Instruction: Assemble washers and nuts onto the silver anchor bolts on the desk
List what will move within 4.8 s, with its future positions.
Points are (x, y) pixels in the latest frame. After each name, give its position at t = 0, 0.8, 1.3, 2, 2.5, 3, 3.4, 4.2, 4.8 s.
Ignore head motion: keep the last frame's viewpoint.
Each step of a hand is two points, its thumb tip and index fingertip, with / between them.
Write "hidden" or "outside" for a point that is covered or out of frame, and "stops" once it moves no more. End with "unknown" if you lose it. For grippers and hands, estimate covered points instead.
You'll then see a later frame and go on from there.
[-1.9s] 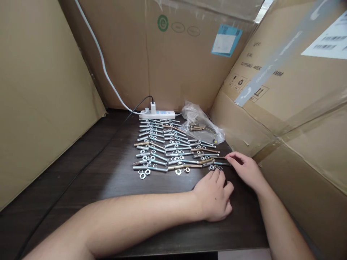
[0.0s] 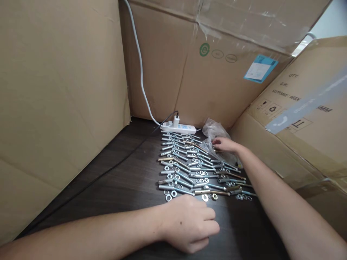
silver anchor bolt: hidden (223, 145) (203, 162) (197, 181) (197, 183) stops
left hand: (207, 241)/(203, 233) (206, 241)/(202, 233) (192, 180)/(197, 176) (193, 184)/(194, 181) (196, 187)/(191, 186) (190, 184)/(193, 186) (192, 184)/(193, 184) (192, 184)/(185, 190) (191, 183)/(196, 184)
right hand: (214, 146)/(212, 145) (229, 146)/(226, 147) (211, 166)/(205, 163) (199, 184)/(197, 184) (196, 188)/(200, 192) (196, 188)/(198, 191) (197, 187)/(198, 190) (195, 192)/(197, 188) (197, 190)/(191, 182)

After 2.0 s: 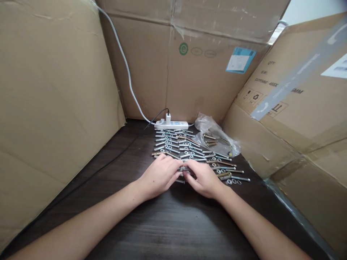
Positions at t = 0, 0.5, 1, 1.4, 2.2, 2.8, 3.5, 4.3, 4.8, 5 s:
left hand: (179, 171)/(181, 169) (181, 174)/(179, 174) (176, 172)/(180, 174) (178, 172)/(180, 173) (178, 172)/(174, 178) (177, 171)/(182, 171) (178, 172)/(180, 175) (177, 173)/(181, 175) (178, 172)/(178, 177) (178, 172)/(178, 176)
right hand: (186, 172)/(184, 172) (183, 176)/(187, 179) (183, 176)/(186, 178) (184, 175)/(186, 178) (182, 179)/(184, 176) (184, 177)/(179, 171) (184, 178)/(180, 174) stops

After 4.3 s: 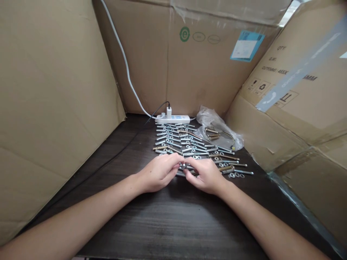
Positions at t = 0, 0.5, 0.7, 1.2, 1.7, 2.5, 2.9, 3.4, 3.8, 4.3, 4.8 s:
left hand: (178, 166)/(183, 168) (179, 165)/(179, 171) (179, 165)/(179, 169) (178, 165)/(183, 168) (178, 166)/(176, 173) (177, 165)/(182, 167) stops

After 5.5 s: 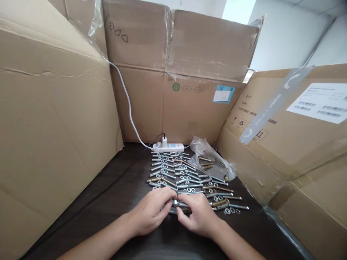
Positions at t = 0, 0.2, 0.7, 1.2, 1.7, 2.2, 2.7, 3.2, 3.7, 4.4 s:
left hand: (171, 202)/(174, 205) (171, 203)/(175, 206) (172, 202)/(175, 204) (171, 199)/(173, 203) (172, 203)/(173, 206) (171, 203)/(178, 204) (172, 203)/(174, 205) (172, 201)/(172, 205) (173, 207)/(171, 210) (174, 196)/(166, 210)

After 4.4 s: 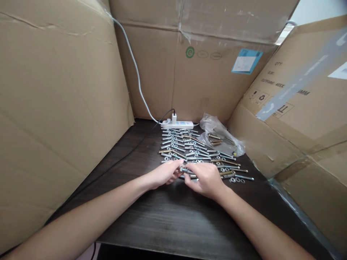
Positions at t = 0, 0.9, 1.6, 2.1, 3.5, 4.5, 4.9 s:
silver anchor bolt: (187, 170) (187, 171) (191, 171) (193, 169) (194, 160) (216, 184) (212, 182)
silver hex nut: (182, 169) (179, 173) (179, 175) (179, 173) hidden hidden hidden
silver anchor sleeve: hidden hidden hidden (187, 167) (181, 160) (198, 174) (205, 180)
left hand: (184, 162)/(177, 173) (184, 166)/(182, 177) (187, 167)/(184, 175) (187, 167)/(183, 175) (179, 161)/(174, 164) (204, 186)/(199, 185) (219, 210)/(215, 204)
right hand: (187, 174)/(185, 169) (186, 175)/(182, 167) (184, 174)/(189, 169) (193, 168)/(195, 171) (198, 165)/(194, 162) (219, 185)/(216, 185) (217, 183)/(215, 184)

